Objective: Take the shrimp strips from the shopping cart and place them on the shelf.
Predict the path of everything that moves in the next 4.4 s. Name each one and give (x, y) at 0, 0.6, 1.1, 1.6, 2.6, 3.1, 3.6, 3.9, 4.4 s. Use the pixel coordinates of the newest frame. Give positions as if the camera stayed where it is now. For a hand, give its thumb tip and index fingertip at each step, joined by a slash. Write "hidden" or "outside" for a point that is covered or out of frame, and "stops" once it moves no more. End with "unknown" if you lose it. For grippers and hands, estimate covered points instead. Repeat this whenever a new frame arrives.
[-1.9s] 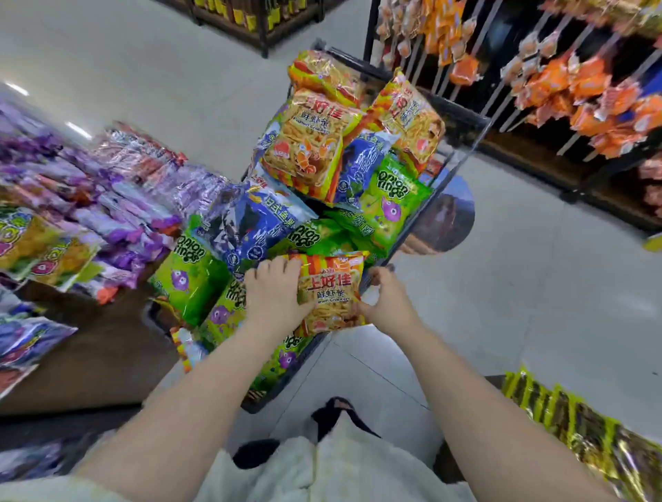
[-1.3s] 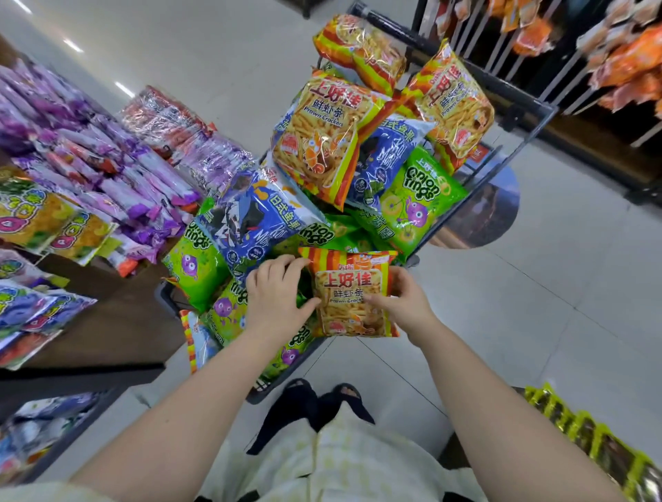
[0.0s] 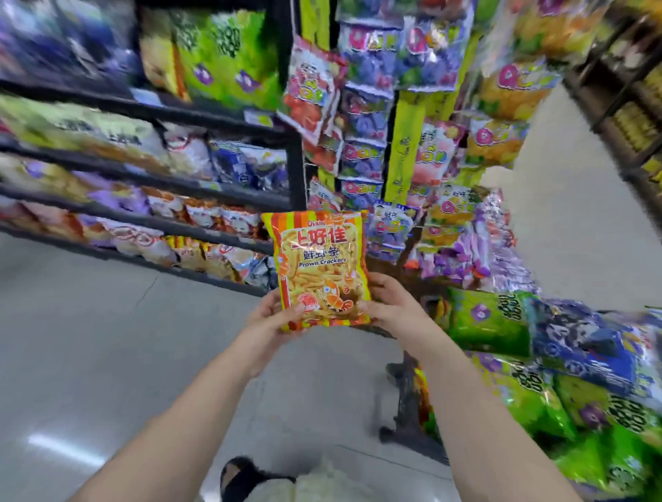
yellow prawn cracker bag: (321, 269) outside outside outside outside outside outside outside outside
left hand: (306, 311)/(302, 294) outside outside outside outside unknown
right hand: (355, 303)/(359, 278) (1, 85)/(26, 74) outside outside outside unknown

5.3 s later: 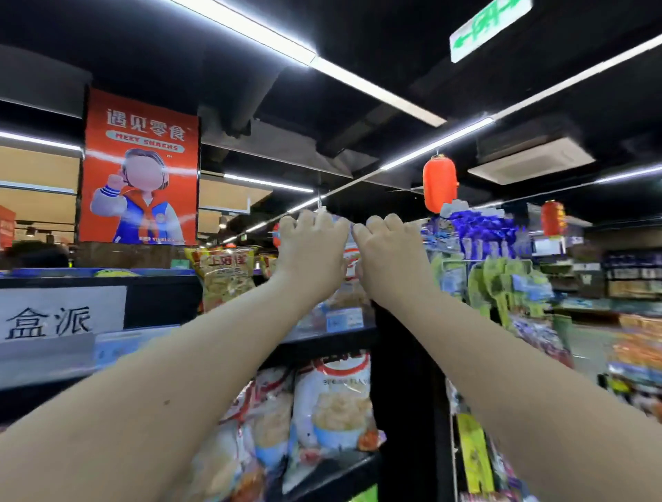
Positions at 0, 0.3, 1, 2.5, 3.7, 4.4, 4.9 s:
yellow prawn cracker bag: hidden hidden outside outside outside (282, 296) (213, 247)
left hand: (339, 253)/(338, 225) (558, 291)/(557, 265) outside outside outside (258, 315)/(221, 308) (190, 269)/(173, 256)
right hand: (367, 269)/(366, 245) (622, 315)/(617, 286) outside outside outside (321, 310)/(316, 288) (240, 267)/(247, 247)

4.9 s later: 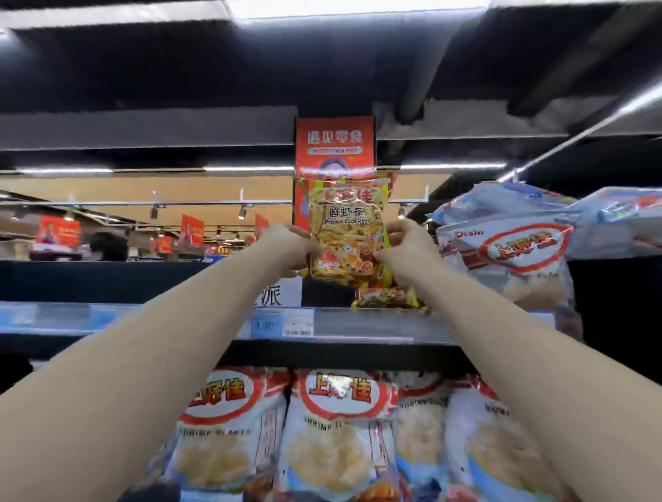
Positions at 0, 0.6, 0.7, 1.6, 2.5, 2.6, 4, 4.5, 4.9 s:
yellow prawn cracker bag: (346, 232) (378, 268) (385, 273) (361, 275) hidden hidden hidden hidden hidden
left hand: (326, 254)/(314, 242) (337, 280)/(356, 267) (342, 286)/(365, 276) (342, 251)/(341, 239) unknown
right hand: (373, 251)/(382, 231) (397, 238)/(411, 249) (405, 223)/(421, 248) (371, 252)/(368, 236) unknown

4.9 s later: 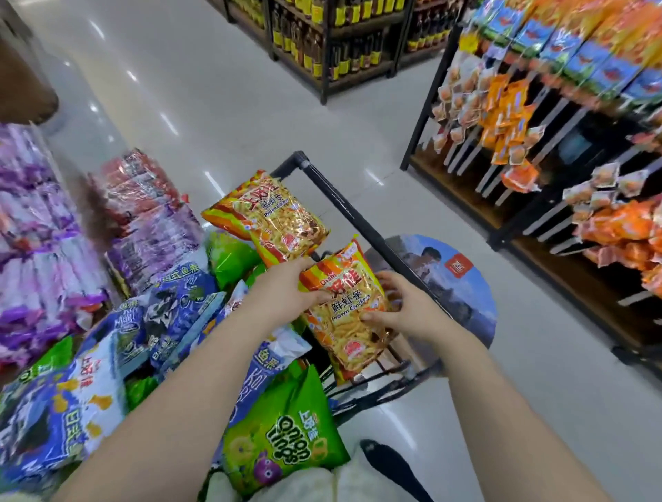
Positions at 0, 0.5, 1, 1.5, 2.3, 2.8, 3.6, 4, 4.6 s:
yellow prawn cracker bag: (348, 309) (366, 269) (223, 245) (203, 244) outside hidden hidden hidden hidden
yellow prawn cracker bag: (269, 217) (269, 217) (282, 221) (282, 225) (161, 340) outside hidden hidden hidden
left hand: (334, 293)/(315, 261) (321, 242)/(274, 219) (240, 257)/(179, 255) (211, 247)/(155, 253) outside unknown
right hand: (361, 317)/(372, 275) (373, 277)/(367, 244) (304, 208)/(305, 192) (282, 222)/(291, 214) (187, 362)/(186, 317) outside unknown

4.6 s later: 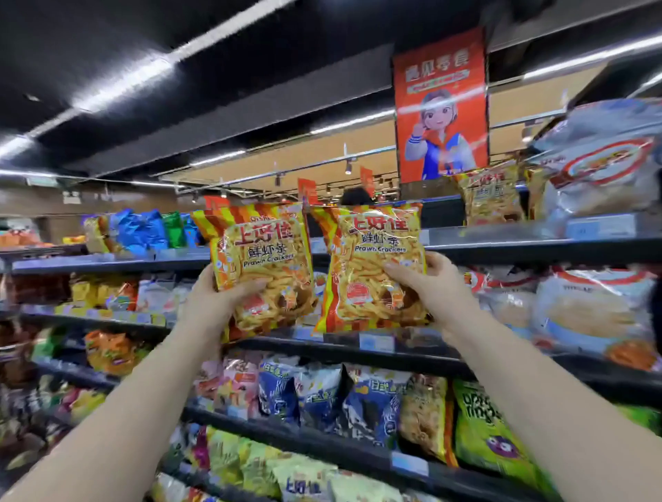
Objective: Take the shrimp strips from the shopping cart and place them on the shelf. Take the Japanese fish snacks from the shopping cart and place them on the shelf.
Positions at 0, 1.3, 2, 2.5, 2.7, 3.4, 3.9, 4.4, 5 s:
yellow prawn cracker bag: (263, 269) (436, 165) (497, 191) (507, 197) (506, 195) (504, 188) stops
yellow prawn cracker bag: (372, 267) (485, 196) (450, 198) stops
left hand: (271, 285)/(248, 264) (430, 177)/(420, 169) (474, 198)/(466, 197) (473, 204)/(463, 197) (470, 192)/(452, 182) (560, 311)/(566, 291) outside unknown
right hand: (381, 265)/(400, 257) (492, 194)/(520, 179) (498, 195)/(515, 175) (508, 198)/(531, 181) (515, 201)/(537, 183) (613, 345)/(611, 317) unknown

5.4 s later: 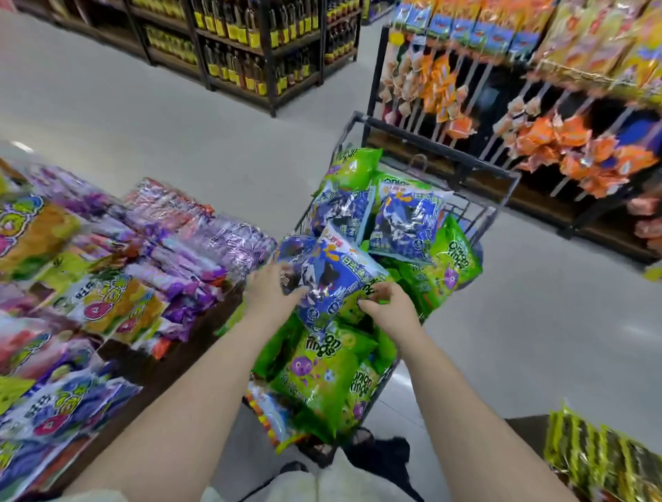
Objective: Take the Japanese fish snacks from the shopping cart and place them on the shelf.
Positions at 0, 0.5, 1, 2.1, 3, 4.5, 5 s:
blue Japanese fish snack bag: (335, 277) (321, 270) (229, 334) hidden hidden hidden hidden
left hand: (307, 288)/(289, 270) (304, 274)/(286, 262) (228, 368)/(189, 379) unknown
right hand: (357, 300)/(369, 289) (322, 289)/(332, 281) (248, 342)/(244, 323) unknown

